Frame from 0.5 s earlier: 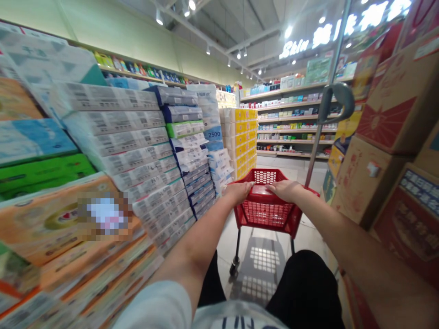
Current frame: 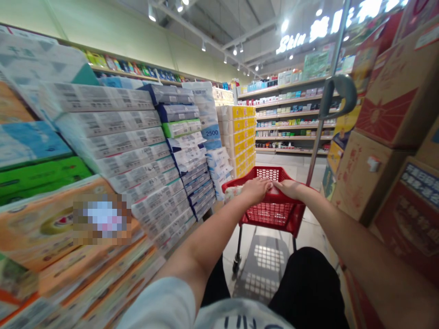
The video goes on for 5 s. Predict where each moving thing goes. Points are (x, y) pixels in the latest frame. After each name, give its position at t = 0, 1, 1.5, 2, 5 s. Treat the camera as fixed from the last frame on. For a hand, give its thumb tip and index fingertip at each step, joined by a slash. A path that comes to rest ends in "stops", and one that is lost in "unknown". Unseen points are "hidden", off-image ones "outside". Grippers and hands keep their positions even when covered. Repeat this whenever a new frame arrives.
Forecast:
small whitish wiping cloth: (232, 192) (226, 192) (224, 192) (223, 193) hidden
right hand: (275, 186)/(274, 186) (276, 180)/(281, 185) (278, 189)/(280, 193) (277, 189)/(280, 193) unknown

